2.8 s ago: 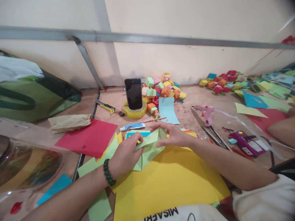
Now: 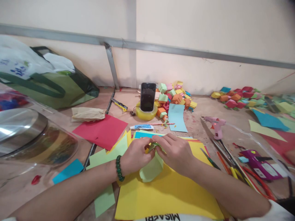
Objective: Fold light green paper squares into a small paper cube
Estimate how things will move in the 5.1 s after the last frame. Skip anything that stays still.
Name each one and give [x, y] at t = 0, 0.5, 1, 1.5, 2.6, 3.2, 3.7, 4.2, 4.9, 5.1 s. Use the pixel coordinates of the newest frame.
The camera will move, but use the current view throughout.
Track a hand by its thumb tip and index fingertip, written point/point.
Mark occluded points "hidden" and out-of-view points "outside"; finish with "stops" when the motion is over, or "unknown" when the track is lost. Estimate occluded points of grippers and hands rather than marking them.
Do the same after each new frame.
light green folded paper: [152, 165] [148, 163] [152, 156] [157, 148] [158, 153] [159, 154] [157, 157] [157, 158] stops
left hand: [153, 149]/[155, 149] [152, 146]/[153, 151] [156, 144]/[158, 131] [158, 157]/[160, 133] [153, 142]/[160, 133] [159, 147]/[159, 135] [160, 145]/[161, 141] [159, 144]/[161, 141] [160, 146]/[161, 143] [160, 145]/[159, 144]
right hand: [160, 142]/[153, 140] [158, 141]/[153, 125] [163, 136]/[161, 123] [164, 146]/[162, 146] [157, 138]/[163, 137] [158, 139]/[158, 145] [158, 139]/[160, 136] [157, 139]/[158, 133] [159, 138]/[157, 133] [160, 137]/[157, 131]

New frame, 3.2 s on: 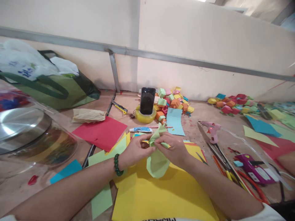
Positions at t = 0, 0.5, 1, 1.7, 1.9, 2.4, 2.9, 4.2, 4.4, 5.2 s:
light green folded paper: [158, 156] [156, 159] [155, 160] [156, 161] [155, 161] [154, 162] [150, 161] [153, 151] [152, 153] [151, 158]
left hand: [158, 148]/[158, 137] [158, 147]/[159, 143] [157, 146]/[159, 144] [158, 148]/[159, 145] [158, 147]/[157, 146] [155, 147]/[152, 149] [152, 145]/[153, 146] [151, 138]/[150, 134] [151, 139]/[150, 138] [151, 142]/[149, 148]
right hand: [157, 141]/[156, 146] [157, 141]/[159, 138] [155, 141]/[157, 135] [158, 140]/[156, 135] [158, 140]/[156, 133] [158, 141]/[153, 130] [156, 142]/[151, 131] [157, 137]/[155, 139] [157, 139]/[154, 140] [160, 144]/[153, 145]

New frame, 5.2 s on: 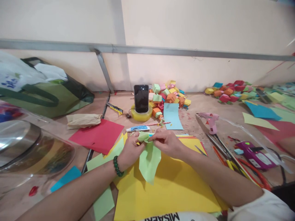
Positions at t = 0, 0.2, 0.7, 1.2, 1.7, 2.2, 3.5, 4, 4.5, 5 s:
light green folded paper: [149, 157] [151, 160] [151, 158] [149, 153] [153, 163] [152, 165] [152, 167] [151, 170] [152, 163] [148, 159]
left hand: [148, 141]/[147, 147] [148, 143]/[147, 149] [148, 141]/[150, 143] [147, 140]/[148, 139] [149, 143]/[148, 149] [150, 144]/[145, 155] [145, 146]/[152, 146] [145, 151]/[150, 128] [144, 149]/[148, 128] [155, 148]/[154, 132]
right hand: [157, 142]/[149, 143] [156, 145]/[152, 145] [151, 142]/[153, 141] [151, 136]/[151, 139] [152, 144]/[151, 143] [151, 139]/[154, 142] [151, 147]/[153, 146] [153, 147]/[152, 149] [155, 141]/[154, 143] [157, 137]/[152, 138]

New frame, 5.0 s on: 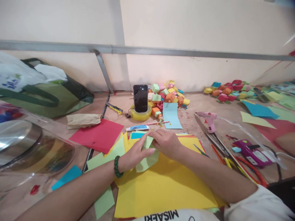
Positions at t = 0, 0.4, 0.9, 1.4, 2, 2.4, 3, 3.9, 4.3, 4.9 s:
light green folded paper: [147, 157] [148, 157] [152, 156] [153, 127] [151, 140] [152, 143] [148, 142] [146, 143] [146, 138] [148, 149]
left hand: [155, 147]/[154, 131] [149, 134]/[162, 141] [149, 134]/[161, 134] [156, 148]/[152, 129] [146, 144]/[150, 144] [143, 141]/[151, 142] [139, 143]/[145, 138] [139, 143]/[142, 142] [136, 141]/[139, 138] [141, 146]/[142, 145]
right hand: [156, 136]/[151, 137] [155, 140]/[152, 139] [158, 141]/[149, 134] [150, 134]/[150, 134] [154, 137]/[153, 134] [157, 137]/[153, 139] [159, 140]/[155, 143] [151, 138]/[149, 141] [153, 135]/[151, 135] [150, 143]/[148, 146]

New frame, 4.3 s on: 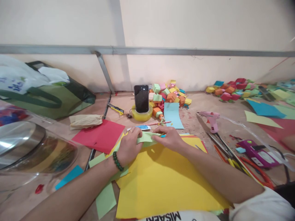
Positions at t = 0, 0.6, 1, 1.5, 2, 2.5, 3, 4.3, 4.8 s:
light green folded paper: [147, 138] [149, 150] [149, 149] [149, 149] [151, 147] [153, 146] [144, 130] [154, 130] [153, 133]
left hand: [137, 141]/[140, 138] [142, 146]/[143, 145] [144, 147]/[146, 144] [146, 147]/[148, 144] [149, 143]/[147, 143] [150, 144]/[149, 136] [147, 138]/[147, 131] [151, 137]/[151, 132] [151, 137]/[146, 146]
right hand: [154, 135]/[152, 135] [151, 144]/[149, 146] [151, 148]/[147, 147] [153, 145]/[148, 143] [153, 142]/[152, 144] [154, 140]/[151, 140] [146, 150]/[148, 153] [148, 143]/[148, 146] [149, 143]/[149, 149]

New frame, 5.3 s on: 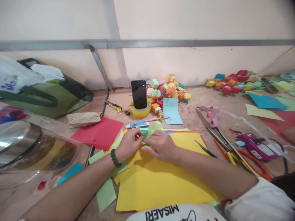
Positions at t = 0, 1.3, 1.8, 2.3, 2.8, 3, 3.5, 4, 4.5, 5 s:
light green folded paper: [153, 131] [149, 142] [149, 146] [150, 145] [150, 145] [150, 145] [149, 145] [146, 133] [144, 136] [147, 141]
left hand: [144, 137]/[143, 140] [141, 141]/[144, 142] [142, 144]/[143, 143] [143, 144]/[148, 131] [143, 142]/[148, 143] [142, 142]/[147, 145] [142, 141]/[148, 143] [141, 134]/[143, 139] [139, 136]/[139, 142] [144, 144]/[143, 148]
right hand: [147, 142]/[146, 142] [159, 138]/[148, 136] [155, 140]/[152, 140] [152, 146]/[144, 132] [152, 142]/[147, 134] [151, 139]/[155, 140] [149, 139]/[148, 139] [151, 132]/[152, 132] [149, 138]/[146, 139] [147, 138]/[151, 136]

